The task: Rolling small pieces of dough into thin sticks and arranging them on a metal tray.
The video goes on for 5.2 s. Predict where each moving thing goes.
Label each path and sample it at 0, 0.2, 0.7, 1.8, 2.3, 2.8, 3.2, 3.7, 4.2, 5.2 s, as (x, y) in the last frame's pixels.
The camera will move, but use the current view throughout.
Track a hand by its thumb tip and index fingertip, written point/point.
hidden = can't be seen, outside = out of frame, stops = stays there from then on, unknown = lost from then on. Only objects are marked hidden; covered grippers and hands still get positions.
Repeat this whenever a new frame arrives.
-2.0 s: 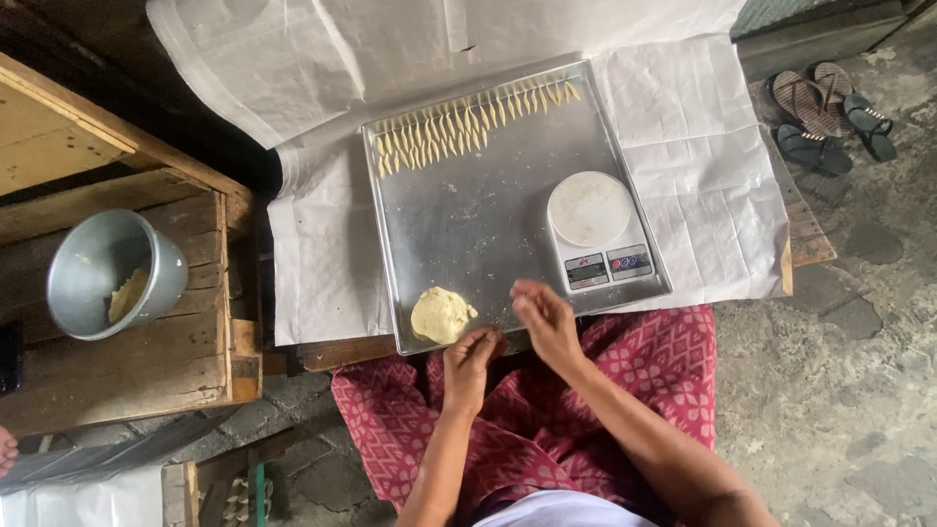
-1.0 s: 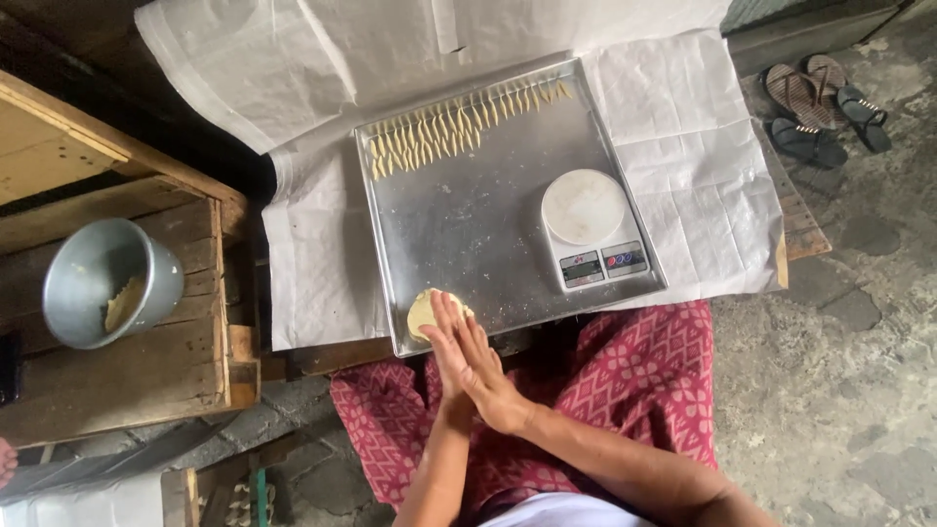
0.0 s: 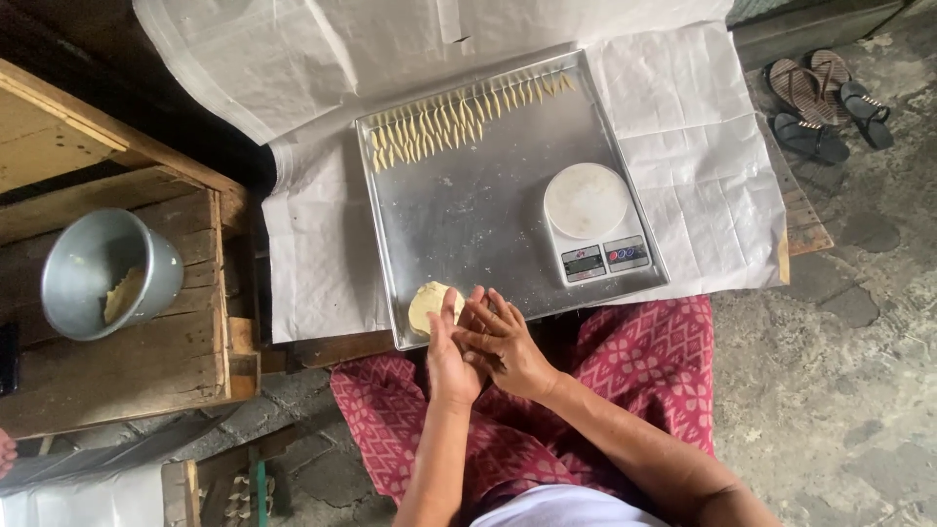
left hand: (426, 316)/(448, 290) (420, 319)/(455, 295) (449, 319)/(448, 296) (419, 329)/(464, 285) (444, 331)/(452, 285) (463, 327)/(457, 286) (433, 332)/(443, 278) (413, 338)/(426, 283) (438, 334)/(452, 282) (436, 325)/(456, 272)
right hand: (464, 359)/(454, 333) (464, 358)/(462, 339) (465, 359)/(458, 339) (459, 334)/(474, 270) (449, 365)/(458, 299) (458, 358)/(464, 291) (465, 377)/(468, 304) (464, 401)/(467, 322) (463, 397)/(464, 320) (454, 392)/(465, 308)

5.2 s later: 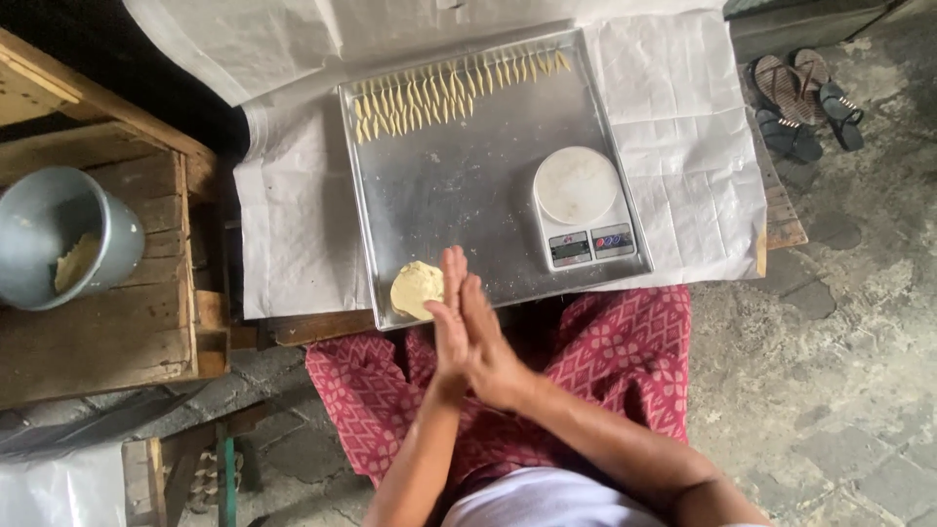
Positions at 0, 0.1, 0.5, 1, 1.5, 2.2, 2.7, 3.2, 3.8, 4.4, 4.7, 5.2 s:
small piece of yellow dough: hidden hidden (443, 323) hidden hidden (475, 93) (471, 93) (483, 90) stops
left hand: (424, 303)/(445, 248) (436, 301)/(451, 248) (388, 291)/(439, 249) (396, 290)/(442, 249) (394, 278)/(421, 244) (416, 281)/(429, 267) (420, 277)/(431, 265) (422, 280)/(432, 268) (429, 288)/(425, 280) stops
right hand: (443, 374)/(455, 287) (439, 366)/(455, 283) (459, 346)/(451, 311) (478, 334)/(461, 321) (488, 277)/(484, 273) (488, 118)/(486, 112) (488, 120)/(485, 113) (487, 129)/(486, 122) (442, 289)/(440, 282) (425, 302)/(437, 293) stops

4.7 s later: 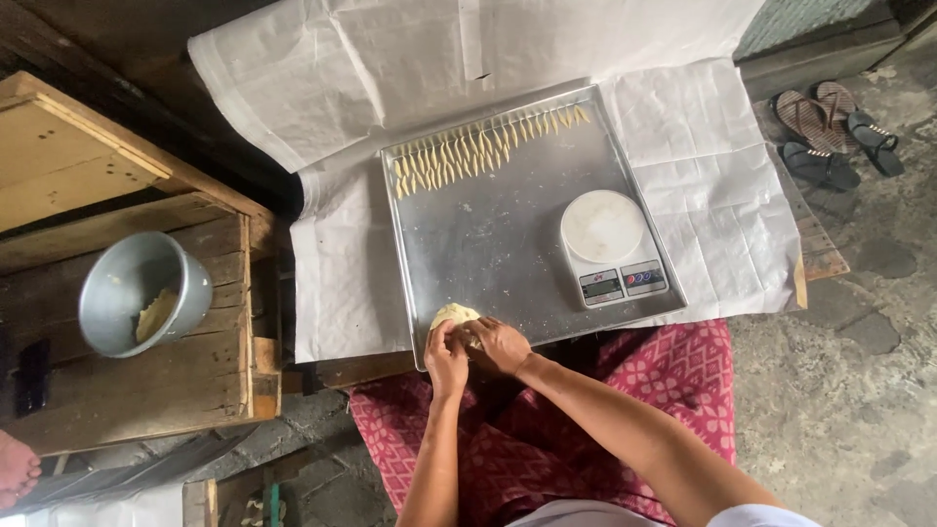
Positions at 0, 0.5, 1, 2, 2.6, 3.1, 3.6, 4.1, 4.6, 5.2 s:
small piece of yellow dough: hidden hidden hidden hidden hidden (492, 302) (590, 224) (591, 216) hidden hidden
right hand: (459, 346)/(472, 332) (461, 345)/(470, 335) (470, 340)/(472, 336) (470, 331)/(472, 336) (471, 335)/(465, 333) (488, 301)/(486, 301) (591, 216)/(588, 218) (586, 217)/(591, 207) (613, 194)/(604, 212) (605, 207)/(606, 201)

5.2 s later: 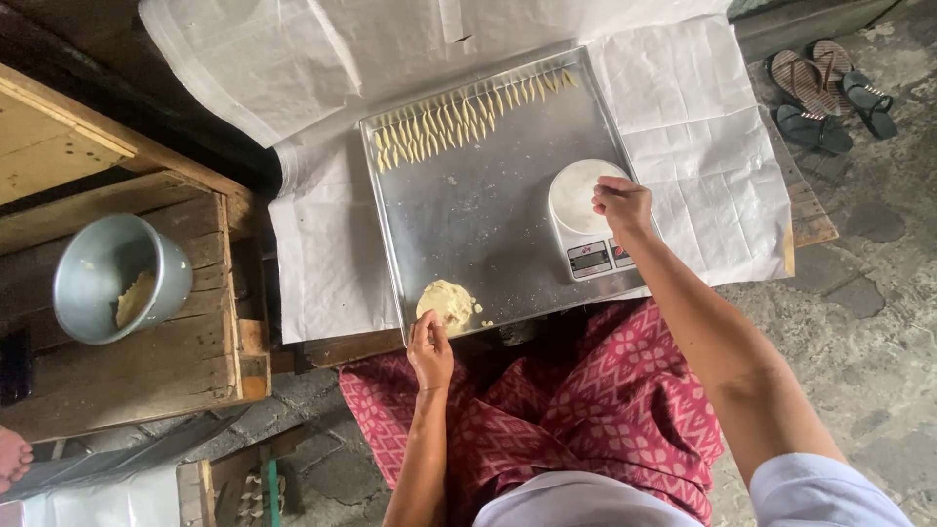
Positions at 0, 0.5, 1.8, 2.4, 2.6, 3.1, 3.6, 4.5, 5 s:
small piece of yellow dough: hidden (589, 190) (578, 207) (578, 207) (578, 207) (578, 207) hidden hidden hidden
left hand: (439, 321)/(436, 312) (437, 321)/(435, 311) (437, 321)/(436, 311) (455, 316)/(457, 309) (454, 316)/(457, 310) (458, 316)/(460, 311) (457, 318)/(461, 311) (452, 319)/(457, 313) (497, 326)/(504, 318)
right hand: (596, 188)/(598, 182) (588, 188)/(590, 184) (603, 191)/(600, 188) (551, 287)/(549, 283) (548, 287)/(549, 283) (550, 273)/(552, 268) (585, 202)/(586, 200) (588, 204)/(587, 203) (507, 341)/(497, 317)

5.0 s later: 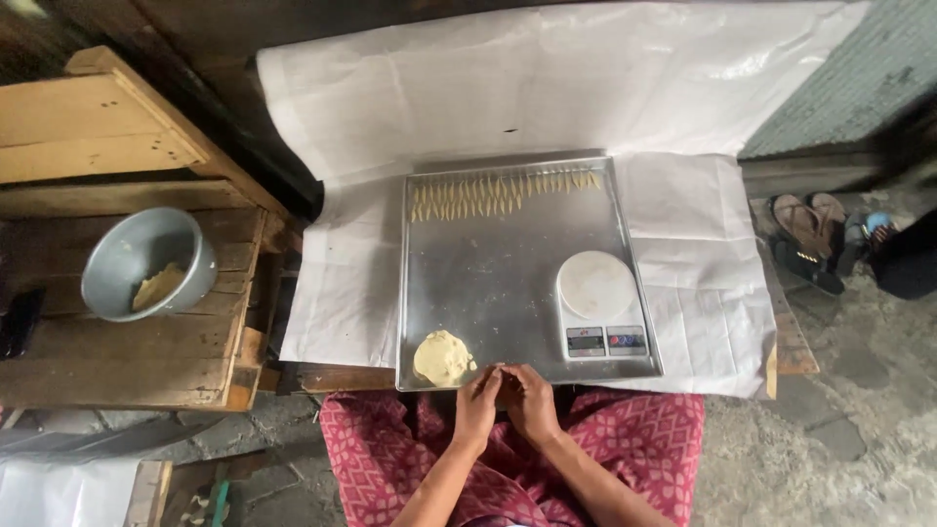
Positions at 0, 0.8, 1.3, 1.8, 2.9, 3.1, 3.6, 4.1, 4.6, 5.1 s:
left hand: (497, 376)/(504, 371) (483, 370)/(488, 335) (466, 342)/(473, 306) (449, 335)/(454, 298) (493, 359)/(479, 314) (475, 359)/(491, 310) (433, 338)/(491, 297) (457, 366)/(478, 306) (447, 348)/(465, 302) (410, 331)/(472, 291)
right hand: (503, 392)/(499, 367) (512, 358)/(519, 330) (498, 371)/(504, 332) (481, 397)/(483, 345) (498, 372)/(492, 322) (506, 351)/(497, 304) (514, 318)/(517, 282) (469, 403)/(482, 334) (464, 398)/(471, 338) (531, 366)/(517, 306)

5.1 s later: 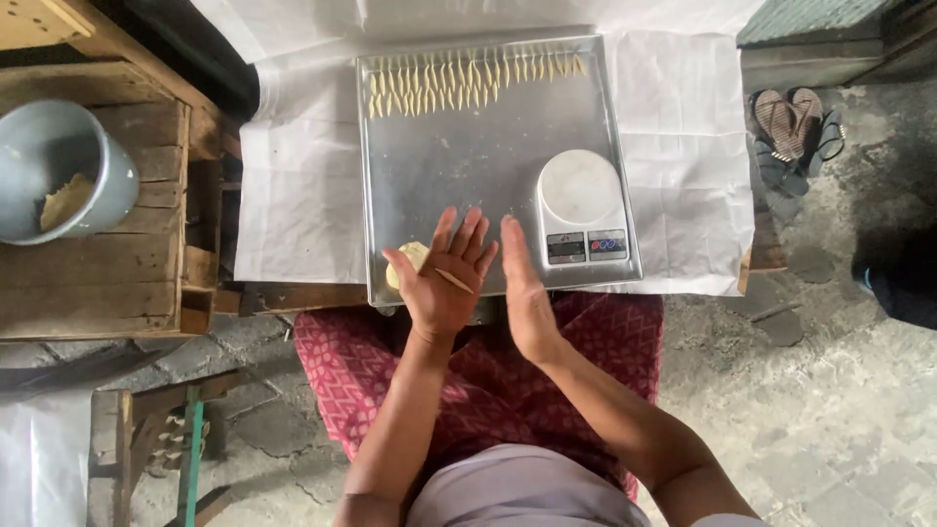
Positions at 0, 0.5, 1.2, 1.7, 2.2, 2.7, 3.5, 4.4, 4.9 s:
small piece of yellow dough: (454, 280) (467, 287) (514, 112) (496, 93) (500, 91) stops
left hand: (382, 256)/(451, 209) (415, 266)/(467, 225) (500, 267)/(494, 275) (500, 261)/(492, 278) (502, 262)/(492, 277) (490, 272)/(489, 281) (409, 256)/(418, 262) (402, 255)/(414, 264) (400, 256)/(414, 267)
right hand: (530, 291)/(509, 224) (474, 299)/(471, 291) (515, 137)/(519, 140) (505, 111)/(504, 116) (510, 110)/(506, 113) (460, 210)/(457, 211) (423, 268)/(422, 265) (413, 284)/(420, 280) (414, 284)/(417, 279)

